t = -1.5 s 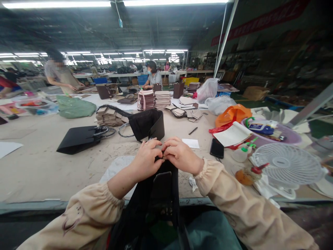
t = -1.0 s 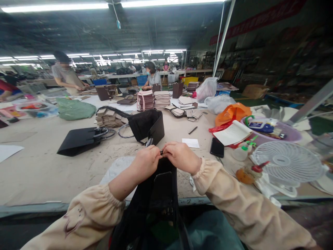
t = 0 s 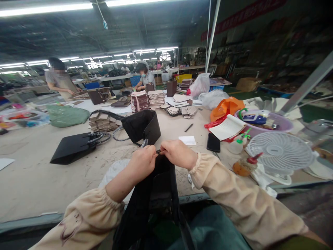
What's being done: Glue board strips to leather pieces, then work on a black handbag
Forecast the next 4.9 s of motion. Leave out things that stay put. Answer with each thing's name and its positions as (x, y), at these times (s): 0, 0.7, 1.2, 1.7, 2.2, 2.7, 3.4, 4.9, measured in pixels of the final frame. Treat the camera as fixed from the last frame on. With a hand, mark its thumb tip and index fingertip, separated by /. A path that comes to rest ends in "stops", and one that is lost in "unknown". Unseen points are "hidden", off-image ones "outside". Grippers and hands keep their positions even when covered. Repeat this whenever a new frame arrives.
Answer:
left hand: (155, 154)/(153, 158) (155, 153)/(153, 158) (156, 153)/(158, 153) (157, 152)/(157, 157) (156, 152)/(156, 157) (158, 153)/(158, 154) (157, 153)/(157, 156) (152, 153)/(148, 158)
right hand: (164, 151)/(163, 152) (163, 150)/(163, 150) (164, 149)/(158, 138) (168, 155)/(163, 149) (163, 151)/(164, 153) (164, 150)/(162, 153) (163, 152)/(164, 153) (165, 160)/(167, 137)

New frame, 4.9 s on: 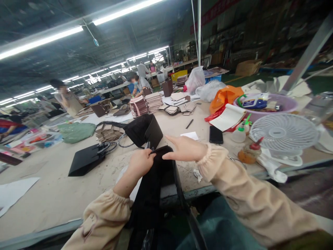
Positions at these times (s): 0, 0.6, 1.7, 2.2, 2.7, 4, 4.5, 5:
black leather handbag: (156, 191) (165, 192) (159, 192) (155, 192) (152, 194) (162, 187) (162, 188) (160, 186)
left hand: (154, 154)/(151, 159) (144, 163)/(140, 165) (147, 157)/(143, 159) (146, 155)/(141, 154) unknown
right hand: (164, 159)/(165, 137) (180, 155)/(176, 156) (155, 171)/(153, 156) (154, 172)/(147, 163) (153, 168)/(149, 157) (157, 156)/(149, 146) (168, 156)/(164, 148) (172, 156)/(169, 153)

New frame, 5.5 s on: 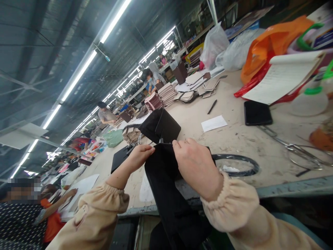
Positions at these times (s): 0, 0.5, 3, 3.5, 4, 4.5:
black leather handbag: (174, 191) (175, 194) hidden outside outside outside
left hand: (157, 149)/(151, 157) (153, 159)/(147, 162) unknown
right hand: (182, 151)/(177, 150) (182, 153)/(176, 152) outside outside outside outside

